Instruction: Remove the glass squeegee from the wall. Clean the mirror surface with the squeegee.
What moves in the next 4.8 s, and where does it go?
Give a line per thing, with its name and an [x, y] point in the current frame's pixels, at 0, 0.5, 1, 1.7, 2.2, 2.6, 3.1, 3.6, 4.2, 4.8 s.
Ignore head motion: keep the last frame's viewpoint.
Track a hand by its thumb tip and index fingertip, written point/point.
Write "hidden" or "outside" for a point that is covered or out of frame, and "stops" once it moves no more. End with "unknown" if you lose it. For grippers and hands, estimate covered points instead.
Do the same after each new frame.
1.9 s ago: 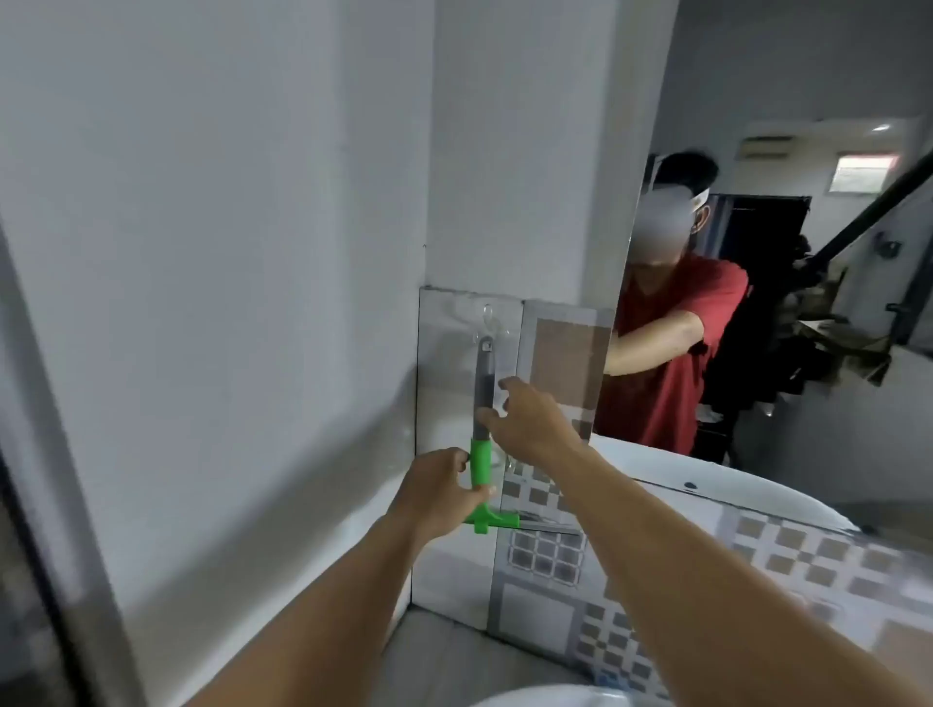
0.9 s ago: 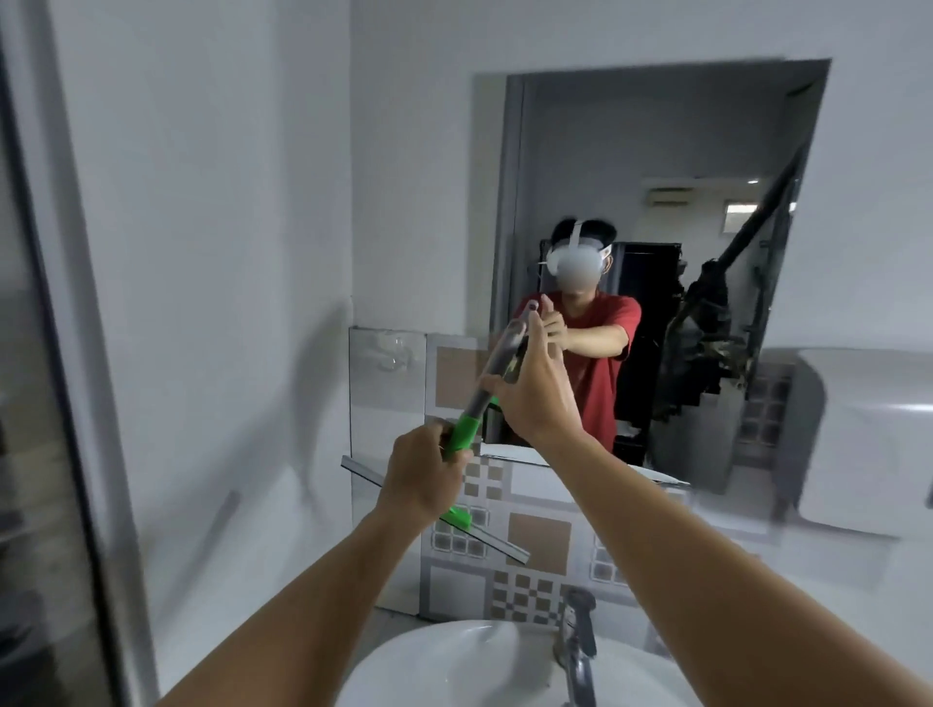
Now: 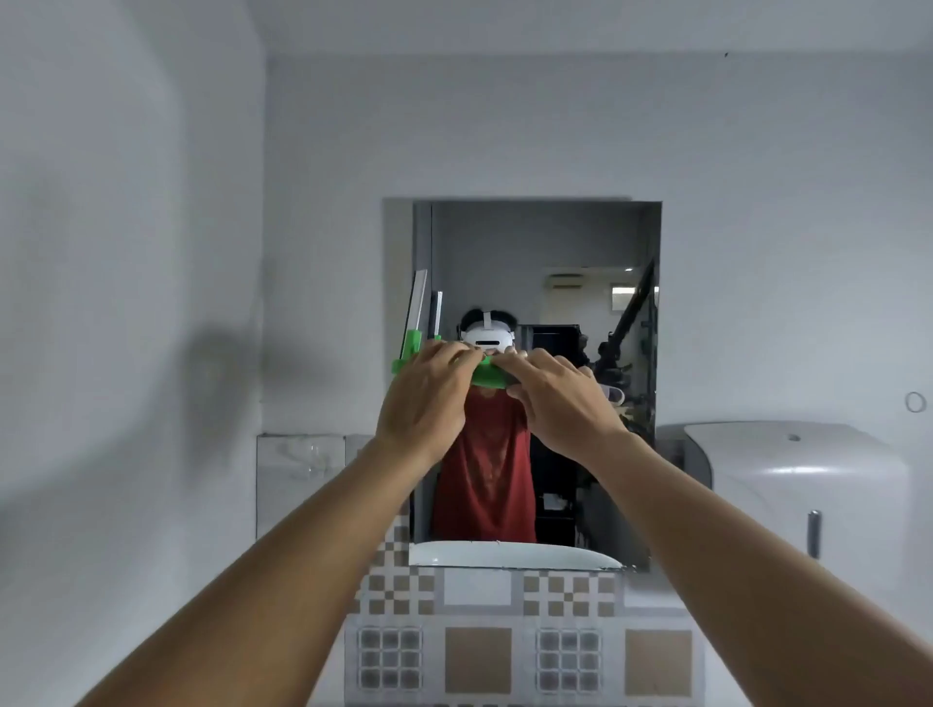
green and grey squeegee: [481, 373] [466, 301] [456, 291] [456, 286] [488, 281] [528, 281] [582, 291] [616, 296] [600, 353] [545, 395]
left hand: [461, 380]/[475, 355] [462, 457]/[468, 391] [446, 459]/[467, 395] [442, 452]/[467, 392] [442, 451]/[467, 392] [440, 457]/[466, 394] [440, 459]/[465, 396] [444, 459]/[466, 395] [446, 460]/[460, 401] [435, 481]/[453, 423]
right hand: [514, 384]/[496, 354] [512, 307]/[482, 279] [505, 292]/[468, 266] [503, 293]/[473, 261] [536, 289]/[506, 256] [575, 295]/[551, 260] [632, 320]/[613, 282] [654, 333]/[648, 294] [604, 396]/[621, 360] [519, 426]/[561, 402]

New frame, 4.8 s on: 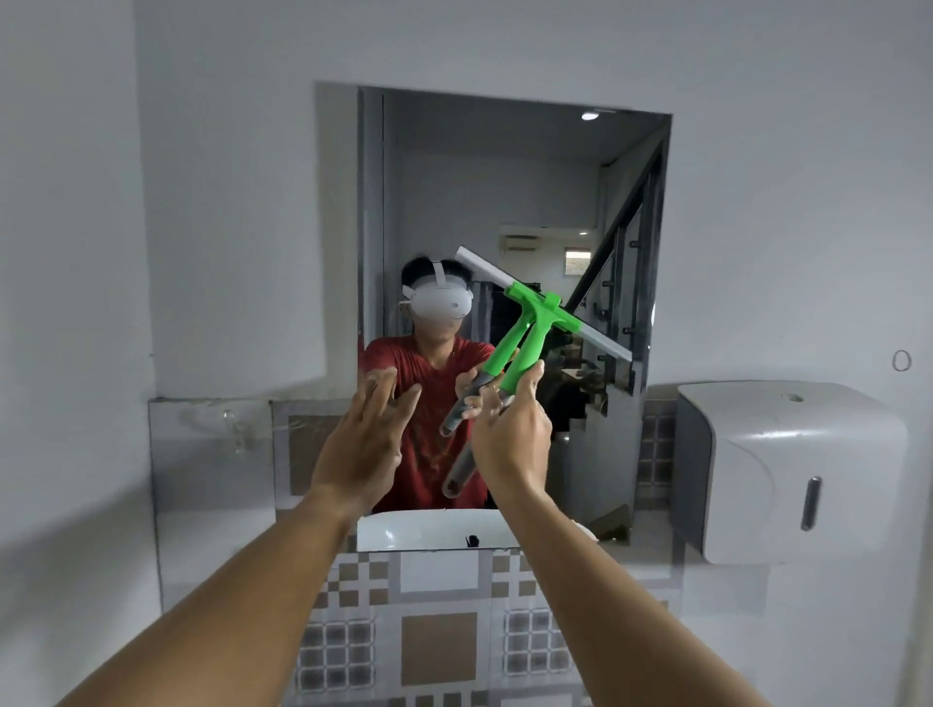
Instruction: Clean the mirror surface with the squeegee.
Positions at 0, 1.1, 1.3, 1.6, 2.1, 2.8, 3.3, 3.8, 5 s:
green and grey squeegee: [529, 350] [533, 316] [560, 318] [591, 346] [580, 417] [451, 397] [463, 423] [536, 412] [561, 507]
left hand: [389, 456]/[412, 385] [397, 389]/[403, 355] [404, 301]/[413, 250] [420, 292]/[435, 229] [413, 282]/[429, 225] [412, 282]/[427, 224] [404, 279]/[424, 224] [413, 355]/[409, 310] [400, 351]/[418, 293]
right hand: [496, 388]/[547, 358] [597, 364]/[564, 298] [614, 373]/[590, 306] [618, 403]/[616, 340] [575, 477]/[601, 430] [421, 446]/[476, 403] [503, 504]/[495, 426] [607, 467]/[571, 407] [538, 568]/[572, 527]

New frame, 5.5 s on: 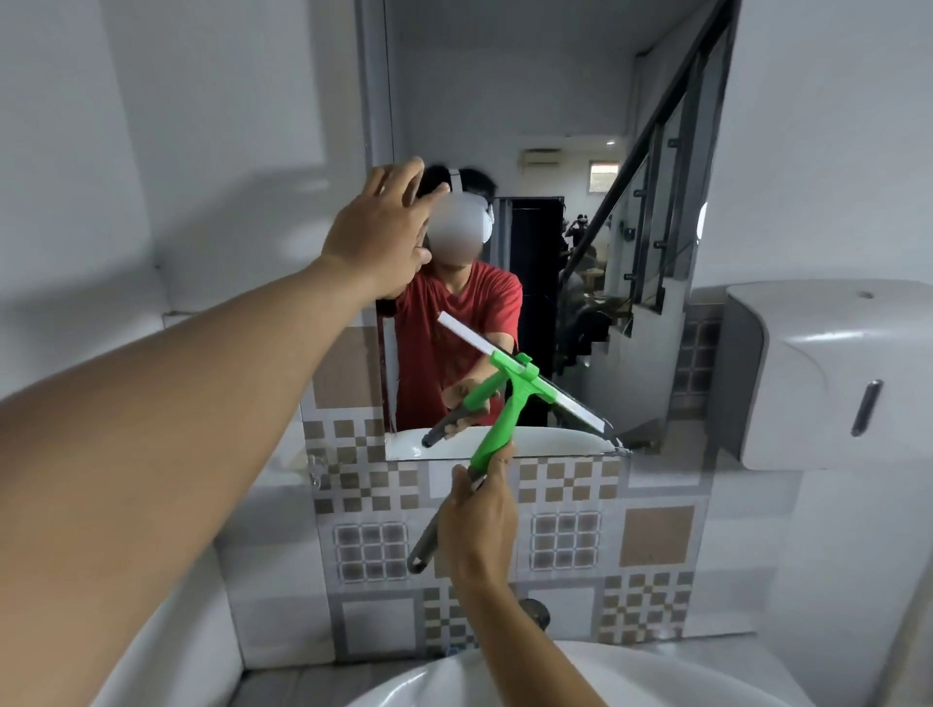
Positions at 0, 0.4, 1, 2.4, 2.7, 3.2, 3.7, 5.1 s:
green and grey squeegee: [500, 429] [490, 432] [551, 435] [589, 499] [588, 492] [582, 495] [496, 495] [445, 534]
left hand: [417, 250]/[438, 185] [413, 248]/[437, 183] [428, 263]/[427, 209] [426, 274]/[425, 224] [425, 274]/[419, 226] [426, 278]/[426, 201] [424, 272]/[437, 212] [424, 274]/[434, 217]
right hand: [462, 470]/[501, 438] [489, 496]/[522, 435] [604, 484]/[578, 420] [581, 559]/[608, 508] [582, 556]/[598, 515] [572, 542]/[574, 534] [461, 534]/[469, 522] [443, 589]/[467, 531]

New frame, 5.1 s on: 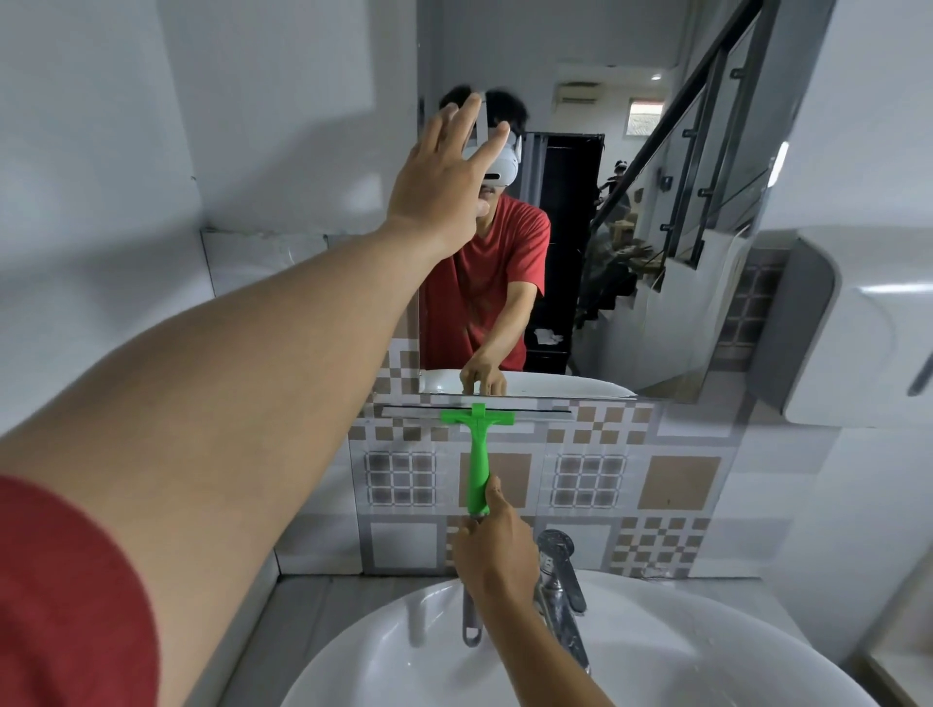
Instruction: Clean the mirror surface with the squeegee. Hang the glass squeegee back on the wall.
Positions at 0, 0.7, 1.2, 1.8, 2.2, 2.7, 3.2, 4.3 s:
green and grey squeegee: [478, 465] [561, 450] [656, 440] [703, 567] [574, 588] [433, 522] [326, 461] [309, 409]
left hand: [471, 200]/[487, 135] [529, 222]/[524, 183] [612, 514]/[634, 462] [673, 555]/[688, 530] [592, 572]/[587, 534] [438, 436]/[423, 396] [313, 392]/[304, 341] [297, 349]/[284, 292]
right hand: [475, 514]/[499, 464] [576, 515]/[569, 473] [668, 523]/[652, 504] [747, 585]/[746, 527] [738, 521]/[734, 471] [446, 378]/[448, 311] [322, 359]/[311, 303] [311, 324]/[298, 278]

